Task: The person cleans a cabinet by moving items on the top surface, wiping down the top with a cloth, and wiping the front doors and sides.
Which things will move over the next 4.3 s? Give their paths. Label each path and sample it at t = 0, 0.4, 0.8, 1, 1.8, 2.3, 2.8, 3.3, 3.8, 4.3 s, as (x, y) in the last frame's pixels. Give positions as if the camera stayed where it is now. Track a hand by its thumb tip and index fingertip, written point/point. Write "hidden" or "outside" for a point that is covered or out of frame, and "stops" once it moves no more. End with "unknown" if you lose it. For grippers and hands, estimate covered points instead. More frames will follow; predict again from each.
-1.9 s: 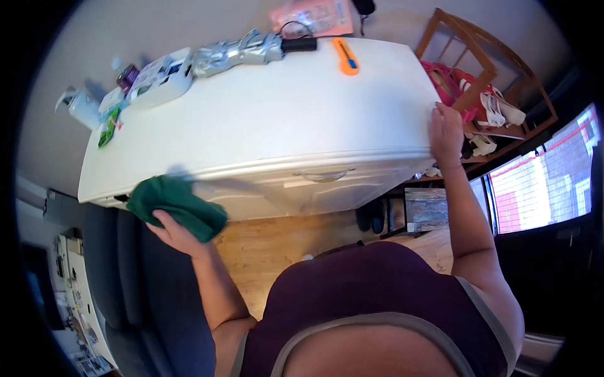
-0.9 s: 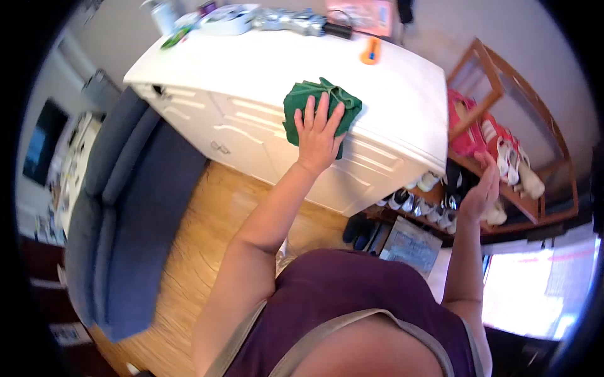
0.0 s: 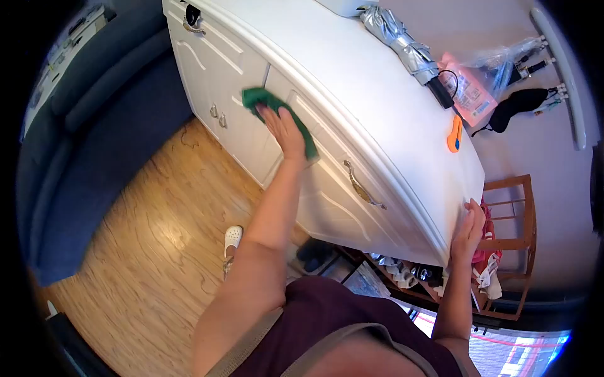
green cloth: (280, 117) (259, 97) (238, 83) (244, 79) (240, 76) (225, 54) (226, 72) (235, 69) (248, 102) (182, 50)
left hand: (285, 113)/(269, 109) (254, 87)/(246, 86) (235, 74)/(227, 78) (244, 69)/(232, 68) (243, 68)/(232, 65) (229, 48)/(221, 48) (225, 49)/(223, 53) (243, 57)/(226, 57) (256, 97)/(245, 92) (180, 41)/(178, 46)
right hand: (472, 213)/(473, 201) (467, 212)/(468, 203) (468, 212)/(469, 206) (469, 214)/(470, 210) (470, 214)/(470, 211) (470, 213)/(470, 208) (471, 215)/(472, 210) (467, 212)/(471, 207) (302, 47)/(309, 27) (268, 40)/(272, 24)

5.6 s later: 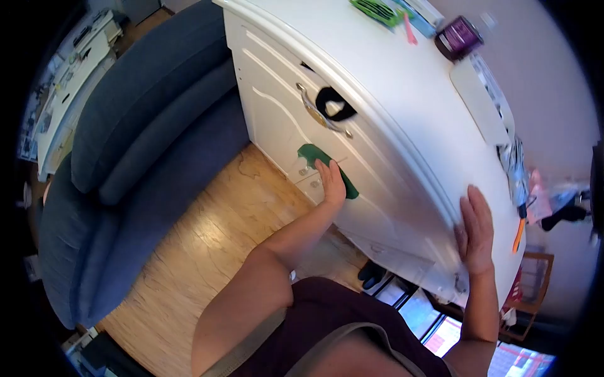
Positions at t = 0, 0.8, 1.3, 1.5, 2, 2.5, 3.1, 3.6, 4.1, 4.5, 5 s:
green cloth: (327, 168) (247, 103) (245, 136) (246, 138) (278, 174) (250, 150) (282, 180) (268, 155) (268, 158) (269, 161) (262, 147)
left hand: (327, 157)/(313, 156) (252, 105)/(240, 88) (245, 133)/(239, 131) (244, 135)/(241, 134) (274, 166)/(274, 167) (239, 143)/(249, 140) (270, 165)/(283, 166) (273, 153)/(268, 149) unknown
right hand: (462, 225)/(465, 199) (373, 230)/(389, 221) (385, 227)/(398, 224) (382, 223)/(398, 220) (384, 219)/(400, 219) (373, 213)/(387, 212) (389, 222)/(403, 224) (367, 214)/(378, 211) unknown

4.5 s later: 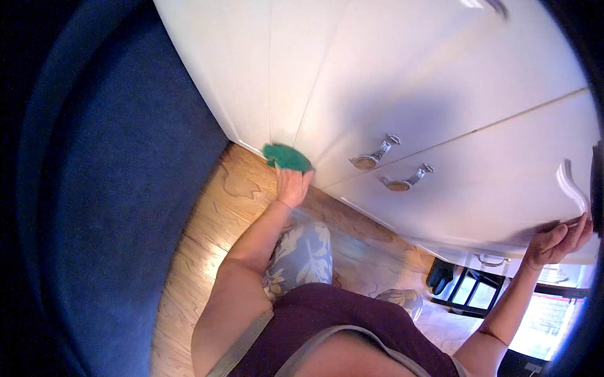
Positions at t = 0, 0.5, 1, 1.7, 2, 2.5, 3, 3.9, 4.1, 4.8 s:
green cloth: (287, 159) (270, 135) (285, 145) outside (279, 140) outside (305, 160) (310, 142) (310, 167) (338, 195)
left hand: (312, 172)/(304, 164) (306, 150)/(288, 133) (315, 161)/(297, 142) (370, 40)/outside (309, 158)/(293, 144) outside (328, 179)/(323, 167) (342, 156)/(335, 142) (327, 174)/(320, 168) (318, 171)/(333, 167)

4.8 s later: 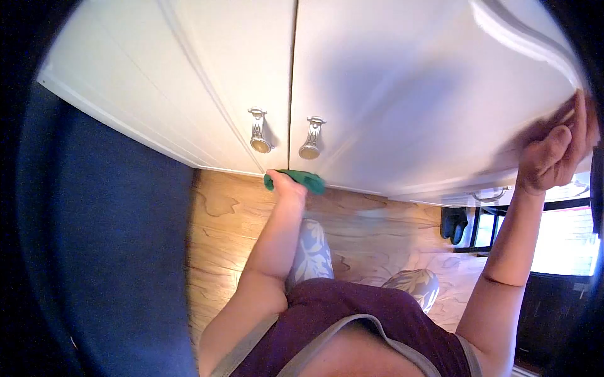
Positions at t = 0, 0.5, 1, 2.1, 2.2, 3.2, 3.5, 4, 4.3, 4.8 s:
green cloth: (296, 181) (282, 162) (320, 99) (378, 105) (338, 147) (354, 192) (385, 198) (392, 199) (424, 197) (582, 125)
left hand: (267, 166)/(284, 157) (317, 170)/(306, 167) (370, 125)/(355, 86) (415, 128)/(407, 89) (374, 155)/(359, 133) (353, 180)/(335, 179) (385, 192)/(377, 184) (384, 187)/(387, 183) (412, 183)/(415, 180) unknown

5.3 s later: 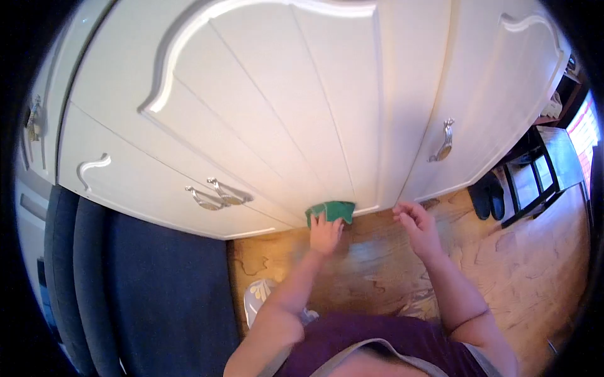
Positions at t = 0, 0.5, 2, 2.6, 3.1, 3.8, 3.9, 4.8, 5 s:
green cloth: (330, 213) (308, 13) (310, 149) (352, 175) (413, 201) (411, 182) (411, 182) (350, 177) (418, 18)
left hand: (343, 227)/(340, 217) (371, 56)/(350, 10) (341, 161)/(327, 140) (345, 195)/(348, 173) (322, 139)/(330, 168) (301, 107)/(322, 139) (299, 106)/(322, 138) (169, 93)/(173, 82) (166, 96)/(170, 83)
right hand: (402, 216)/(399, 206) (394, 214)/(392, 204) (398, 220)/(397, 208) (397, 230)/(405, 202) (413, 204)/(433, 168) (408, 188)/(434, 156) (407, 190)/(432, 157) (345, 189)/(328, 180) (387, 68)/(401, 27)

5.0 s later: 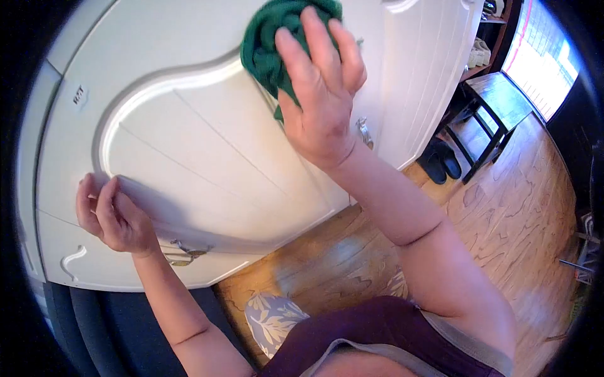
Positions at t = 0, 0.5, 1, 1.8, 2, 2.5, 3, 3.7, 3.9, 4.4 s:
green cloth: (288, 47) outside (252, 104) outside outside (474, 38) (448, 102) (456, 54) (410, 147) (443, 18)
right hand: (274, 105)/(270, 67) (256, 61)/outside (257, 148)/(227, 120) outside unknown

